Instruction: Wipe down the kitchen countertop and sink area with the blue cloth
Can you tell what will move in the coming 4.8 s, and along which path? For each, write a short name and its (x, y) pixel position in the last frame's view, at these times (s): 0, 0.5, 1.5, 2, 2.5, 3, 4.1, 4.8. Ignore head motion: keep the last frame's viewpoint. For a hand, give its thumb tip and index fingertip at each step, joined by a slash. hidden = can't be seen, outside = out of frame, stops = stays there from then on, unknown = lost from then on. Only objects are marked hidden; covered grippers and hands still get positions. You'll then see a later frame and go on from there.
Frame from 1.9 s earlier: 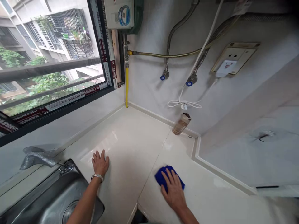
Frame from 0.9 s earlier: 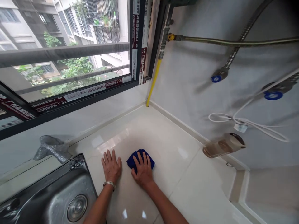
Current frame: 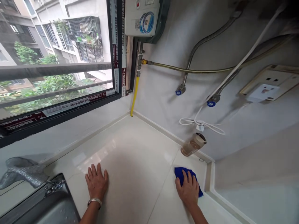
blue cloth: (188, 180) (173, 176) (152, 134) (122, 146) (138, 185) (159, 167) (103, 161) hidden
left hand: (104, 172)/(98, 165) (105, 172)/(99, 165) (105, 173)/(100, 165) (103, 174)/(99, 166) (101, 175)/(98, 167) (95, 186)/(96, 175) (95, 181)/(93, 170) (94, 189)/(94, 176)
right hand: (178, 180)/(184, 171) (165, 179)/(167, 168) (145, 134)/(150, 130) (116, 153)/(117, 143) (135, 198)/(129, 183) (151, 170)/(155, 159) (100, 174)/(94, 165) unknown

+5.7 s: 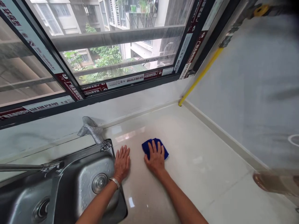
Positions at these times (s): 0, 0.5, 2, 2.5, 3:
blue cloth: (155, 150) (149, 199) (152, 172) (160, 211) outside
right hand: (147, 155)/(149, 143) (150, 220)/(139, 198) (143, 181)/(147, 164) outside/(151, 206) (223, 223)/(235, 213)

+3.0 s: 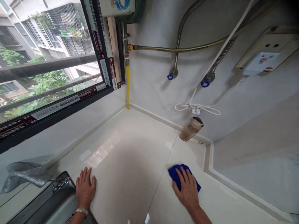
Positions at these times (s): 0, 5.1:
blue cloth: (184, 178) outside
left hand: (92, 176)/(90, 169) (139, 171)/(135, 158)
right hand: (175, 182)/(177, 169) (224, 222)/(241, 219)

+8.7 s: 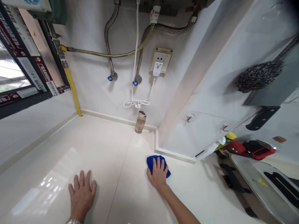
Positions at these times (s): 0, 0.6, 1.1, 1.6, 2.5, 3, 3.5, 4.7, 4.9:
blue cloth: (158, 166) (143, 146) (145, 143) (141, 183) outside outside outside (135, 205) (130, 206)
left hand: (93, 182)/(89, 172) (92, 183)/(89, 173) (92, 183)/(88, 173) (92, 182)/(88, 172) (74, 208)/(73, 192) (76, 207)/(74, 192) (77, 206)/(75, 190) (75, 212)/(72, 196) (75, 210)/(72, 195)
right hand: (148, 169)/(154, 159) (137, 149)/(140, 142) (138, 145)/(142, 138) (132, 193)/(134, 176) outside outside/(165, 217) outside (124, 216)/(128, 196) (118, 222)/(123, 198)

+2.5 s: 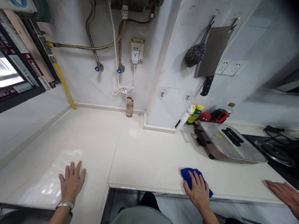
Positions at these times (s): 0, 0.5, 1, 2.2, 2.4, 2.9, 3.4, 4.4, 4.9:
blue cloth: (196, 181) (156, 175) (170, 177) (129, 164) (125, 165) (125, 164) (129, 163) (174, 176) (131, 162)
right hand: (187, 183)/(191, 173) (147, 180)/(151, 168) (166, 185)/(165, 172) (122, 172)/(124, 160) (117, 176)/(119, 161) (118, 175)/(115, 162) (121, 172)/(120, 160) (164, 177)/(169, 166) (122, 169)/(123, 157)

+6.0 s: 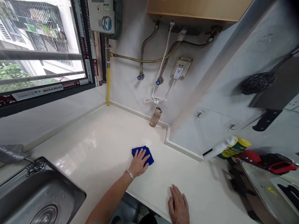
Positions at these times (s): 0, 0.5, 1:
blue cloth: (143, 156) (139, 163) (113, 177)
left hand: (148, 164)/(150, 156) (143, 174)/(145, 162) (117, 189)/(121, 172)

